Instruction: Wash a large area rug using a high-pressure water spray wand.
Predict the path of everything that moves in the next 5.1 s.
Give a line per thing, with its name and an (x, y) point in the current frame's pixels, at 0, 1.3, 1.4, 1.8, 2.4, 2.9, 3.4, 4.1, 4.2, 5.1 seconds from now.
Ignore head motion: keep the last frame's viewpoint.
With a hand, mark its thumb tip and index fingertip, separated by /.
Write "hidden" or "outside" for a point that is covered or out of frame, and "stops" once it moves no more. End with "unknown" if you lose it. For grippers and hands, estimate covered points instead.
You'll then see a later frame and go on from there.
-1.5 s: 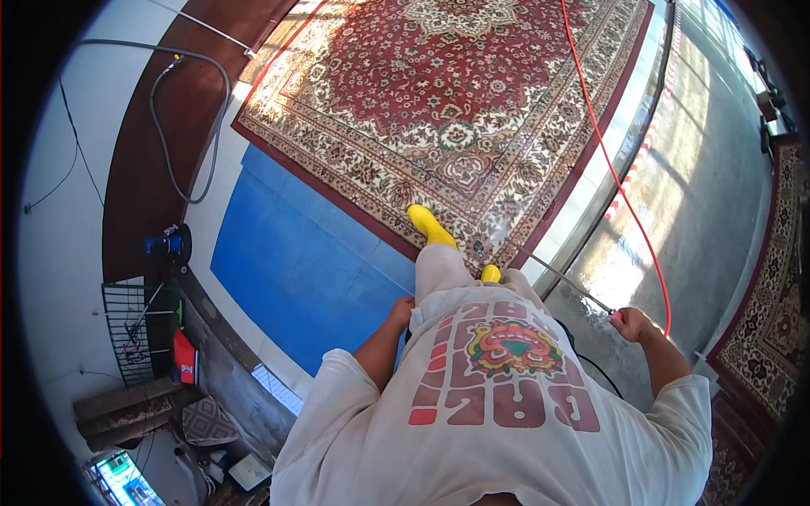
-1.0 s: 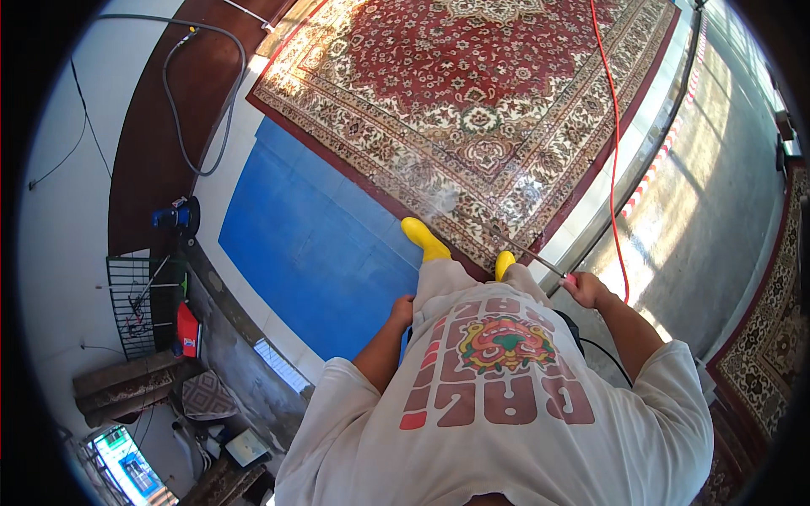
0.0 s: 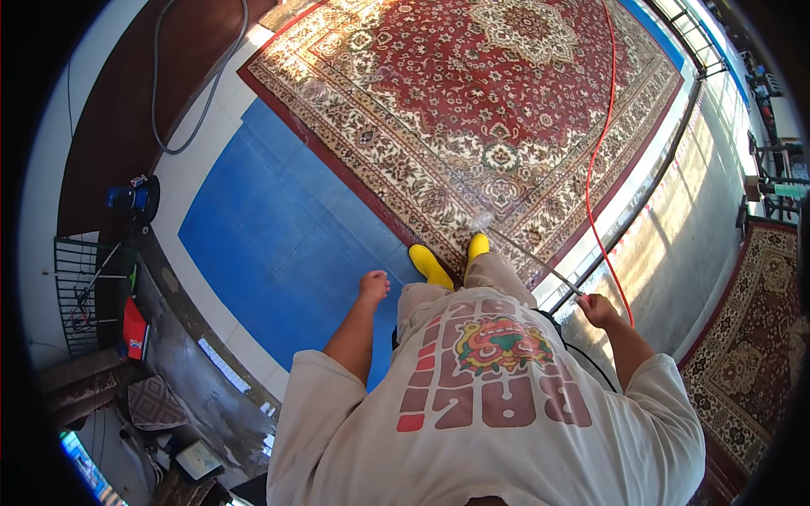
metal spray wand with red handle and hose: (539, 262) (504, 168) (502, 168) (471, 141) (515, 191) (518, 208) (541, 215) (491, 218) (487, 218) (440, 214)
left hand: (385, 272)/(387, 273) (372, 192)/(372, 194) (366, 192)/(367, 194) (365, 198)/(365, 201) (367, 268)/(367, 268) (362, 289)/(361, 289) (422, 242)/(421, 240) (444, 172)/(442, 173) (446, 166)/(443, 166) (435, 158)/(434, 157)
right hand: (577, 299)/(588, 310) (540, 198)/(550, 211) (538, 199)/(548, 211) (511, 172)/(521, 183) (547, 223)/(557, 233) (547, 247)/(553, 256) (566, 246)/(570, 255) (552, 262)/(562, 267) (547, 258)/(557, 264) (526, 237)/(539, 239)

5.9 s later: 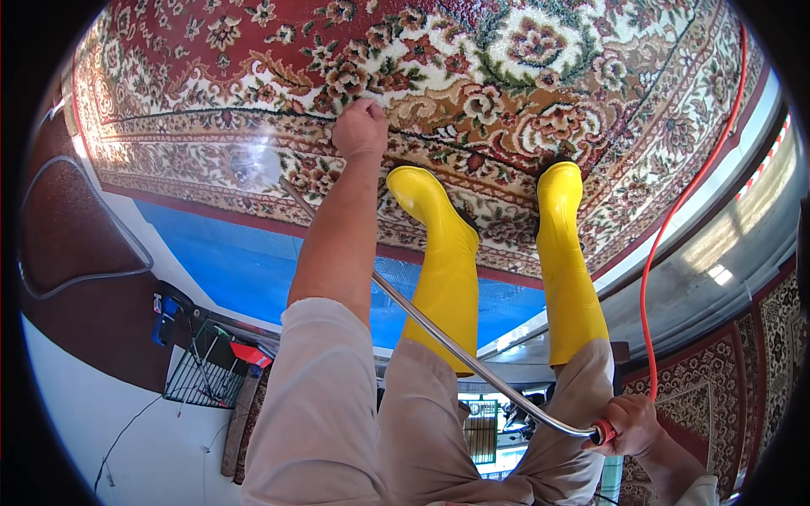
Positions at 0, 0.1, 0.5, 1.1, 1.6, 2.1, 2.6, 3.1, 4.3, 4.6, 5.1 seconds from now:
metal spray wand with red handle and hose: (433, 329) (434, 331) (433, 333) (432, 335) (566, 287) (528, 320) (572, 323) (446, 403) hidden hidden hidden
left hand: (376, 107)/(367, 105) (371, 106)/(364, 105) (356, 112)/(359, 108) (341, 113)/(350, 113) (238, 185)/(244, 192) (388, 346)/(394, 346) (471, 430)/(473, 424) (430, 418)/(429, 416) (210, 493)/(218, 477) (185, 487)/(195, 479) (180, 416)/(189, 414)

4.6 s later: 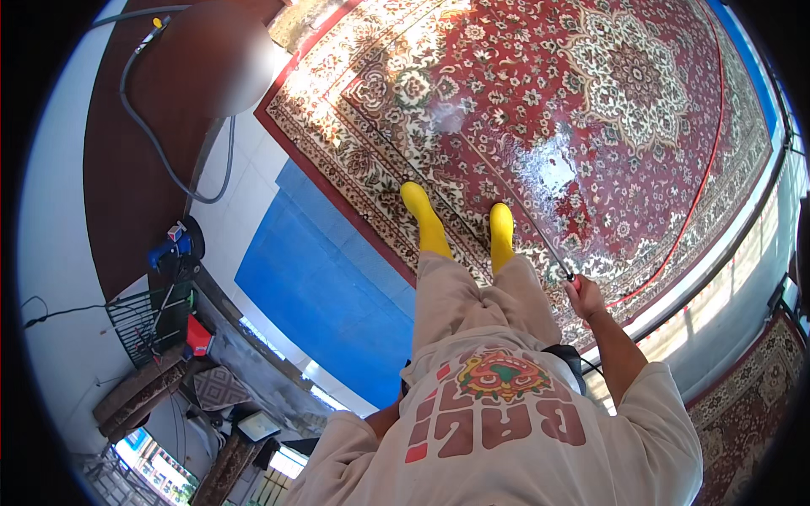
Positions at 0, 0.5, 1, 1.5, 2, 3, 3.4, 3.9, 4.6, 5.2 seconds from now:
metal spray wand with red handle and hose: (523, 209) (477, 179) (436, 125) (495, 207) (556, 374) (560, 405) (600, 401) (602, 395) (609, 382) (599, 384)
left hand: (416, 373)/(417, 371) (369, 341)/(372, 343) (380, 327)/(384, 332) (389, 306)/(399, 309) (432, 373)/(438, 375) (465, 403)/(471, 401) (491, 406)/(499, 392) (560, 424)/(553, 412) (525, 427)/(531, 418) (497, 411)/(506, 393)
right hand: (566, 283)/(573, 284) (520, 255)/(533, 260) (482, 192)/(497, 198) (545, 295)/(550, 291) (576, 425)/(583, 425) (580, 450)/(586, 448) (616, 450)/(621, 448) (624, 440)/(625, 440) (636, 436)/(638, 435) (628, 434)/(630, 434)

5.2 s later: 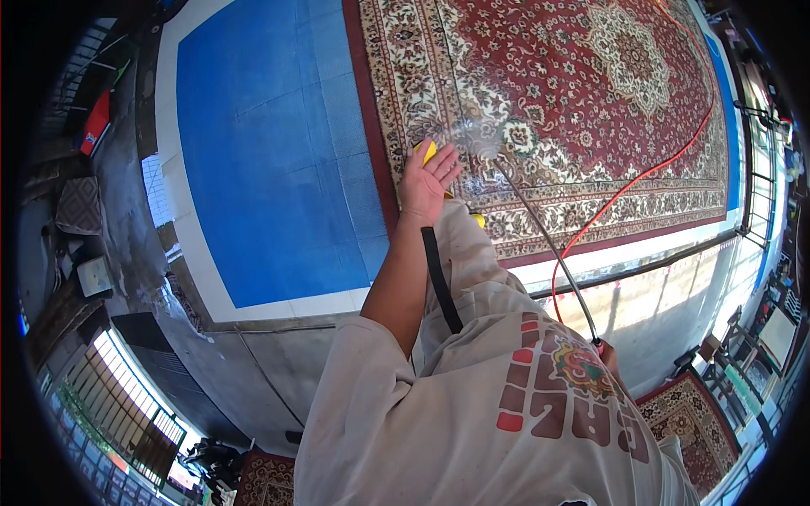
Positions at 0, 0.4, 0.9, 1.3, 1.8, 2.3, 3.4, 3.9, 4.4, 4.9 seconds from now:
metal spray wand with red handle and hose: (553, 247) (518, 223) (476, 134) (502, 169) (505, 97) (559, 170) (488, 18) outside (517, 41) (494, 261)
left hand: (423, 154)/(440, 147) (495, 211)/(483, 211) (474, 134)/(458, 118) (501, 182)/(499, 173) (495, 91)/(492, 90) (493, 147)/(487, 150) (391, 66)/(389, 71) (347, 87)/(348, 93) (386, 98)/(388, 100) (394, 191)/(398, 183)
right hand: (591, 345)/(589, 351) (550, 315)/(555, 322) (511, 225)/(518, 230) (538, 257)/(541, 266) (542, 164)/(544, 175) (583, 235)/(585, 247) (513, 57)/(521, 74) outside (565, 123)/(568, 141) (516, 331)/(520, 337)

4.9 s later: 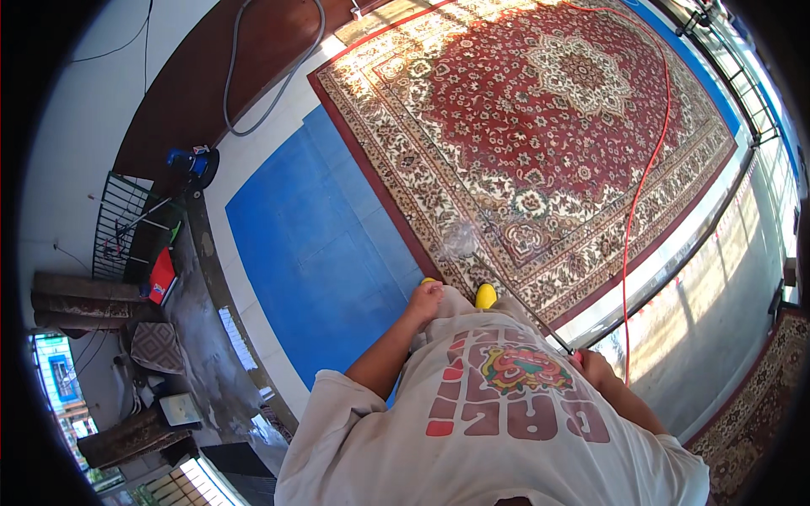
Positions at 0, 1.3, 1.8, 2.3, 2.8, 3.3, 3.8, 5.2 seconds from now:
metal spray wand with red handle and hose: (532, 311) (559, 383) (589, 419) (554, 413) (554, 394) (522, 319) (499, 262) (367, 145)
left hand: (440, 289)/(442, 283) outside unknown
right hand: (569, 357)/(578, 363) (583, 428)/(586, 429) (592, 461)/(592, 455) (570, 440)/(576, 438) (578, 425)/(587, 429) (546, 354)/(554, 366) (527, 299)/(539, 314) (368, 150)/(384, 162)

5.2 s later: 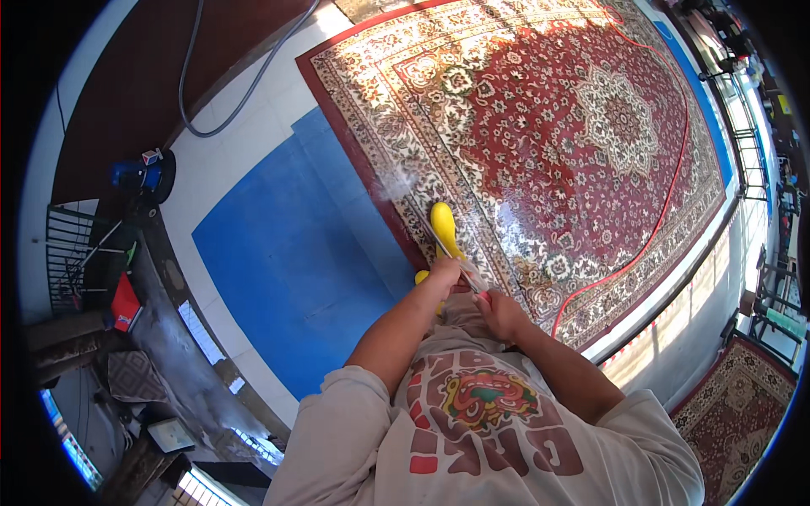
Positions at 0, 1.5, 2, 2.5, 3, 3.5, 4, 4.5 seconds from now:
metal spray wand with red handle and hose: (452, 259) (316, 63) (437, 205) (490, 262) (441, 155) (398, 93) (384, 72) (390, 36)
left hand: (458, 255)/(464, 263) (306, 98)/(310, 100) (286, 176)/(288, 180) (312, 213)/(319, 213) (293, 195)/(298, 195) (255, 148)/(260, 149) (254, 156)/(259, 159) (234, 89)/(238, 93)
right hand: (478, 298)/(488, 304) (333, 90)/(350, 101) (469, 264)/(483, 274) (509, 326)/(517, 335) (459, 210)/(468, 224) (415, 134)/(432, 154) (397, 95)/(411, 117) (391, 55)/(400, 72)

